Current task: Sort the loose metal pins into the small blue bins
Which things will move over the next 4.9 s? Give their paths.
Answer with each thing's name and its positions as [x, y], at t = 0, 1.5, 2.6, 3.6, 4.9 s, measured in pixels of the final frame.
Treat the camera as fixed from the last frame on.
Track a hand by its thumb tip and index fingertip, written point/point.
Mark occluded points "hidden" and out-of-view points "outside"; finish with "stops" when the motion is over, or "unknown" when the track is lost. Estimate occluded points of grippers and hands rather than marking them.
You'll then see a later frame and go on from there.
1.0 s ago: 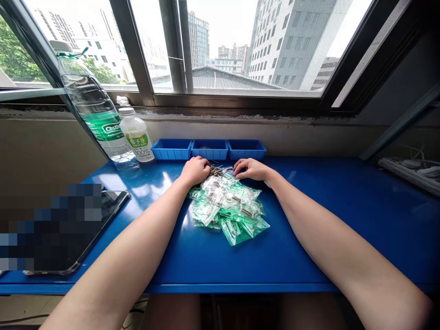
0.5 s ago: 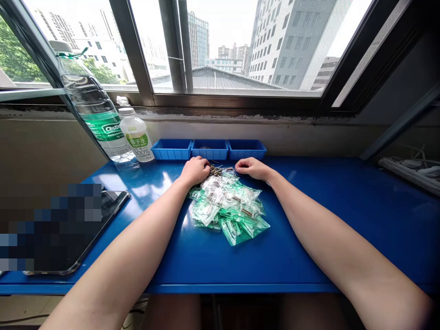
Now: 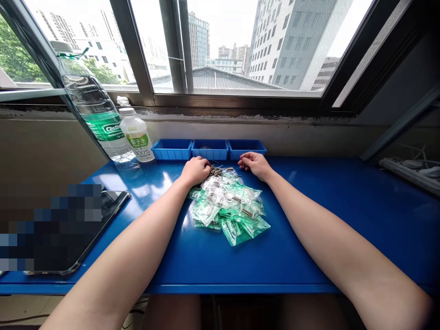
thin metal pin: [245, 158] [251, 149] hidden hidden hidden
thin metal pin: hidden hidden hidden [238, 173] [253, 147]
right hand: [239, 159]/[240, 158] [248, 148]/[251, 155] [238, 172]/[240, 168] [237, 176]/[238, 175] [250, 146]/[252, 156]

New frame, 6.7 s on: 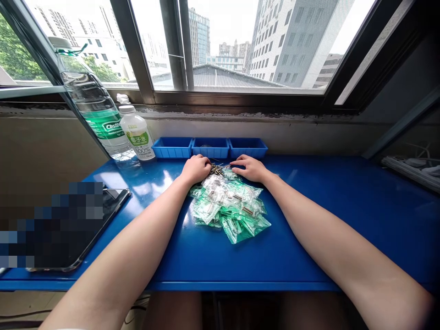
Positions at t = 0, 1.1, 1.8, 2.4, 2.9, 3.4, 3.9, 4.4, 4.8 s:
small green plastic bag of parts: [230, 172] [233, 172] [241, 160] [230, 154] [223, 165] [198, 144] [181, 135] [183, 143] hidden
left hand: [208, 164]/[210, 165] [209, 164]/[210, 166] [208, 164]/[210, 166] [209, 154]/[211, 153] [223, 165]/[221, 160] [195, 145]/[194, 143] [194, 148]/[185, 135] [199, 155]/[188, 141] [200, 158]/[193, 145]
right hand: [232, 169]/[229, 165] [234, 177]/[238, 170] [239, 161]/[244, 153] [235, 155]/[233, 155] [228, 165]/[226, 165] [233, 163]/[232, 163] [231, 166]/[230, 166] [231, 167]/[230, 168] [225, 173]/[224, 163]

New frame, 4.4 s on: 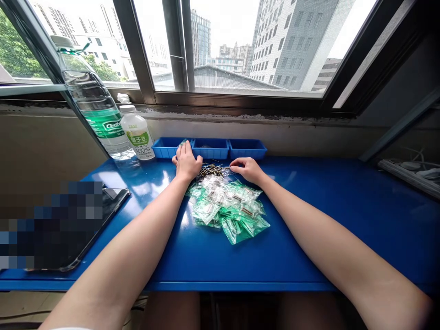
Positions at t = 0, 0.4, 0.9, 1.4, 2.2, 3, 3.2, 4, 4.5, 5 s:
small clear plastic bag: hidden hidden [229, 166] [235, 161] [231, 169] [225, 169] [225, 169] [207, 147] hidden hidden
left hand: [199, 155]/[188, 141] [200, 159]/[193, 146] [200, 160]/[193, 145] [201, 160]/[193, 145] [201, 160]/[202, 147] [218, 172]/[231, 167] [219, 173]/[233, 169] [212, 161]/[205, 146] [208, 165]/[211, 151] [209, 165]/[212, 155]
right hand: [231, 168]/[229, 169] [225, 174]/[223, 164] [228, 171]/[230, 170] [233, 164]/[230, 159] [229, 164]/[234, 167] [227, 164]/[228, 165] [227, 163]/[231, 165] [228, 160]/[229, 164] [226, 163]/[228, 166] [226, 167]/[227, 167]

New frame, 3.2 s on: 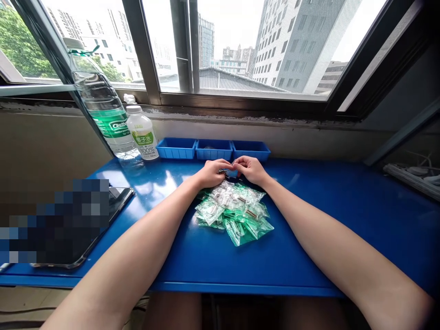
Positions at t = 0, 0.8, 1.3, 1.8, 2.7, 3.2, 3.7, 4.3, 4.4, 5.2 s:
small clear plastic bag: [229, 171] [210, 148] hidden hidden hidden hidden hidden hidden hidden hidden
left hand: [222, 174]/[236, 170] [215, 162]/[209, 147] [212, 166]/[214, 152] [212, 166]/[216, 156] [205, 160]/[195, 147] [201, 159]/[194, 152] [202, 161]/[195, 149] [204, 162]/[195, 147] [204, 161]/[195, 146] [208, 164]/[209, 166]
right hand: [231, 164]/[234, 166] [232, 161]/[233, 166] [230, 164]/[232, 167] [230, 169]/[230, 168] [230, 173]/[228, 171] [230, 173]/[228, 172] [230, 173]/[228, 171] [230, 173]/[228, 172] [230, 173]/[227, 171] [234, 169]/[234, 172]

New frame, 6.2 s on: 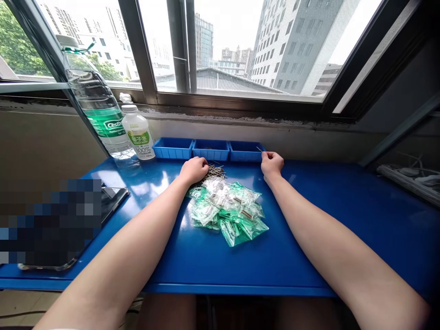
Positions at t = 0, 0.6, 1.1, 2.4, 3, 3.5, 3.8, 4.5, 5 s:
thin metal pin: hidden hidden hidden hidden hidden hidden [227, 169] [230, 168] [234, 159]
right hand: [263, 152]/[263, 155] [261, 151]/[261, 156] [232, 167]/[231, 160] [228, 172]/[227, 173] [227, 173]/[227, 175] [228, 169]/[230, 176] [228, 168]/[233, 178] [233, 167]/[233, 170] [235, 159]/[239, 164]

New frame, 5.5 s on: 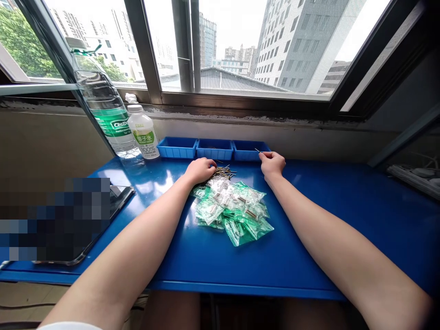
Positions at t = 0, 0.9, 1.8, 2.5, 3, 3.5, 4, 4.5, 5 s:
thin metal pin: [258, 151] hidden [253, 168] [252, 166] [252, 158] [254, 149] hidden hidden hidden

